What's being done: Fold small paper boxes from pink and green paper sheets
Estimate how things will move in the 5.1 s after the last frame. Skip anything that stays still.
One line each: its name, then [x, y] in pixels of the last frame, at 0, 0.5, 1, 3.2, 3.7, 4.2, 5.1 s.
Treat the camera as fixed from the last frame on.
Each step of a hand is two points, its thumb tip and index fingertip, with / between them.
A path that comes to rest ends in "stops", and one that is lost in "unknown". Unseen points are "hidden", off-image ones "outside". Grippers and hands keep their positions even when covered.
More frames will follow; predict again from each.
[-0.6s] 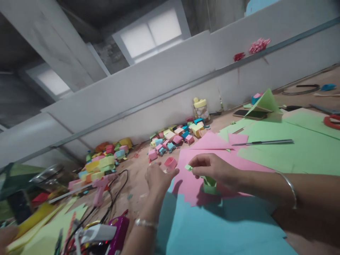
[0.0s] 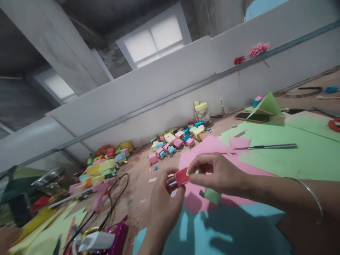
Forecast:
pink paper box: [182, 177] [189, 183] [192, 183] [189, 183] [200, 191] [202, 191] [206, 193]
tiny green paper cube: [188, 172] [192, 182] [197, 178] hidden hidden hidden hidden
left hand: [183, 186]/[180, 173] [193, 186]/[186, 174] [196, 188]/[187, 174] unknown
right hand: [194, 180]/[191, 177] [196, 178]/[192, 181] [199, 178]/[196, 182] [191, 182]/[196, 187] [194, 184]/[193, 182] [199, 188]/[193, 187] [198, 194]/[198, 183]

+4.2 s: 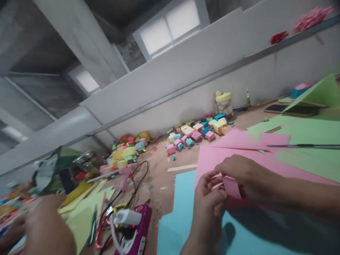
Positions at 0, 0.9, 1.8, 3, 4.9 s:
pink paper box: [229, 187] [235, 190] [232, 186] [233, 182] [250, 197]
left hand: [225, 195]/[215, 173] [228, 195]/[217, 175] [229, 182]/[224, 174] [233, 185]/[216, 167] [241, 204]/[231, 168]
right hand: [226, 184]/[219, 181] [228, 189]/[228, 178] [233, 183]/[222, 168] [259, 198]/[247, 188] [255, 195]/[242, 181]

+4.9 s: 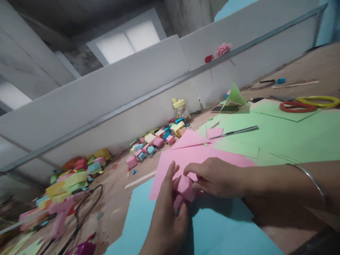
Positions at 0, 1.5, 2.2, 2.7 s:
pink paper box: [186, 188] [200, 203] [200, 203] [192, 182]
left hand: [185, 199]/[174, 166] [166, 179]/[167, 175] [159, 175]/[171, 186] [181, 186]/[171, 166]
right hand: [195, 185]/[187, 176] [192, 158]/[195, 165] [220, 237]/[177, 179] [188, 178]/[187, 179]

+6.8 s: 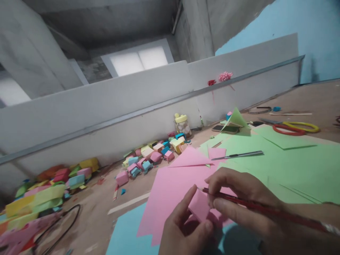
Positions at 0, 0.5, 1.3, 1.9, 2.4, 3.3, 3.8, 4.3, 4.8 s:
pink paper box: [200, 205] [207, 216] [215, 225] [205, 211] stops
red and black pencil: [268, 210] [248, 220] [251, 220] [274, 210] [271, 216] [275, 210] [271, 210] stops
left hand: [213, 216]/[194, 189] [227, 239]/[213, 200] [240, 254]/[231, 221] [221, 223]/[199, 189] [224, 223]/[200, 192] [221, 225]/[200, 192] [221, 226]/[199, 192] [224, 229]/[201, 194] [221, 227]/[200, 192]
right hand: [216, 202]/[214, 202] [215, 209]/[203, 208] [218, 221]/[204, 221] [217, 209]/[216, 209] [216, 217]/[231, 228] [216, 207]/[230, 216] [215, 208]/[229, 217] [216, 207]/[230, 216] [217, 211]/[232, 219]

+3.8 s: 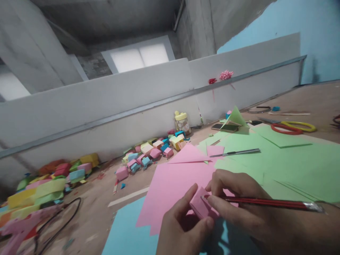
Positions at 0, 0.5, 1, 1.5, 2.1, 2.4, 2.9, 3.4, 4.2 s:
red and black pencil: [263, 202] [265, 204] [264, 203] [268, 204] [268, 209] [267, 212] [268, 209] [269, 214] [265, 202]
right hand: [211, 200]/[224, 208] [212, 199]/[225, 207] [212, 202]/[227, 210] [212, 197]/[229, 207] [213, 207]/[227, 216] [212, 210]/[225, 215] [213, 208]/[230, 214] [211, 210]/[229, 216] [213, 202]/[226, 211]

